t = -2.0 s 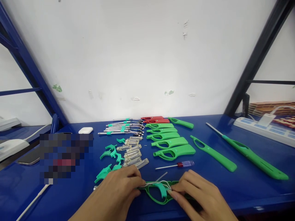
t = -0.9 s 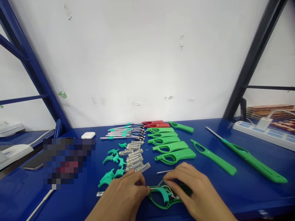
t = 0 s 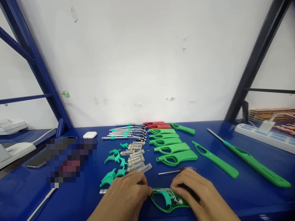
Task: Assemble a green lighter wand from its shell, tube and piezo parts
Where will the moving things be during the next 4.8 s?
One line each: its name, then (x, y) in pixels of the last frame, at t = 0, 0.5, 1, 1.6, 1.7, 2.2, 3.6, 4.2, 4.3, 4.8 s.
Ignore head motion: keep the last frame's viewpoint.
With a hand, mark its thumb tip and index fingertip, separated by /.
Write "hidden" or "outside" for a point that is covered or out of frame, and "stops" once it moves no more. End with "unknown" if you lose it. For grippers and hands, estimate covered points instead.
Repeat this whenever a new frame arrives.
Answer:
clear plastic gas tank: hidden hidden hidden hidden hidden hidden (172, 136) (166, 141) stops
metal nozzle tube with teal collar: (104, 192) (105, 191) (133, 192) stops
open green shell with teal trigger: (173, 200) (174, 199) (179, 199) stops
left hand: (140, 193)/(149, 201) (137, 195)/(152, 196) (121, 173)/(132, 178) (120, 169)/(127, 173) (118, 167)/(124, 172) (126, 171)/(131, 173) (124, 165)/(128, 172) (120, 167)/(125, 172) (121, 167)/(126, 170) (124, 165)/(126, 170)
right hand: (174, 183)/(173, 194) (173, 182)/(171, 186) (211, 159)/(208, 156) (199, 167)/(194, 161) (198, 168)/(193, 161) (196, 170)/(192, 164) (174, 137)/(167, 136) (170, 142)/(163, 142) (169, 142)/(162, 142) (168, 144)/(163, 143)

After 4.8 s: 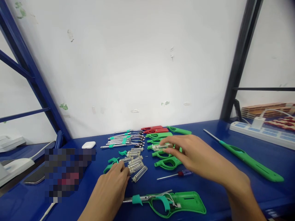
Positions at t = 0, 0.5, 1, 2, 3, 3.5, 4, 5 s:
clear plastic gas tank: (162, 147) (162, 152) (153, 166) (151, 167) (152, 168) (152, 171) (147, 171) (140, 170)
left hand: (123, 173)/(126, 178) (130, 168)/(132, 174) (138, 168)/(137, 180) (144, 168)/(141, 180) (144, 171)/(141, 187) (146, 172)/(142, 190) (144, 172)/(140, 187) (141, 170)/(136, 183)
right hand: (163, 149)/(158, 148) (160, 155)/(159, 156) (152, 169)/(148, 171) (154, 166)/(151, 170) (155, 166)/(157, 175) (156, 169)/(158, 178) (155, 171)/(163, 179) (164, 174)/(154, 183)

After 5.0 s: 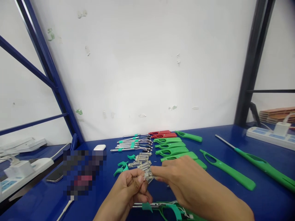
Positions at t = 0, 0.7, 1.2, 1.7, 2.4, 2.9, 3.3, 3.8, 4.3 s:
clear plastic gas tank: (150, 174) (155, 175) (166, 173) (191, 185) (188, 190) (188, 194) (188, 191) (187, 191) (186, 193)
left hand: (151, 173)/(146, 187) (152, 172)/(145, 186) (163, 180)/(162, 180) (180, 195)/(183, 194) (177, 194)/(184, 196) (173, 195)/(183, 198) (171, 193)/(177, 187) (170, 191)/(175, 197) (170, 191)/(176, 199)
right hand: (174, 180)/(164, 188) (161, 179)/(165, 184) (163, 176)/(171, 185) (192, 198)/(192, 197) (189, 203)/(192, 209) (189, 207)/(197, 213) (188, 205)/(196, 207) (188, 207)/(196, 208) (184, 206)/(189, 206)

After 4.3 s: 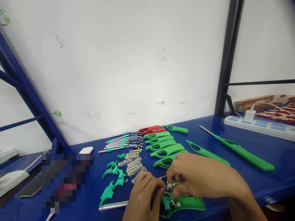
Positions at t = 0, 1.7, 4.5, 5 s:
clear plastic gas tank: (174, 184) (176, 182) (182, 187) (184, 187)
open green shell with teal trigger: (178, 204) (178, 204) (176, 192) (175, 192)
left hand: (160, 185)/(165, 192) (161, 194)/(167, 182) (156, 203)/(170, 191) (162, 206)/(169, 189)
right hand: (172, 197)/(176, 196) (176, 194)/(176, 194) (187, 181)/(176, 179) (214, 159)/(209, 154)

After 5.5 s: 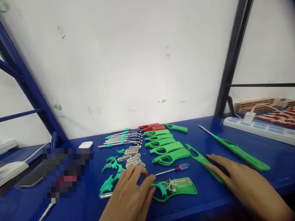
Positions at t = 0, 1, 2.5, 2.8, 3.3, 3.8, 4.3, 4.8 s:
green shell cover half: (206, 155) (206, 153) (219, 146) (198, 157) (172, 176) (170, 172) (158, 157) (163, 160)
left hand: (149, 186)/(157, 179) (165, 194)/(173, 189) (162, 192)/(171, 185) (154, 182)/(164, 174) (145, 182)/(153, 169) (136, 175)/(145, 167) (126, 168)/(132, 161) (133, 172)/(139, 165)

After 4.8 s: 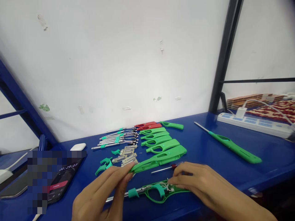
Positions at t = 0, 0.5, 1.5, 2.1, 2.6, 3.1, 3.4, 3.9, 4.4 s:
green shell cover half: (158, 161) (158, 160) (161, 163) (164, 161) stops
left hand: (127, 174)/(133, 166) (127, 175)/(132, 167) (129, 177)/(137, 166) (137, 174)/(144, 164) unknown
right hand: (179, 183)/(163, 187) (184, 182)/(161, 187) (182, 180)/(163, 184) (183, 190)/(167, 189) unknown

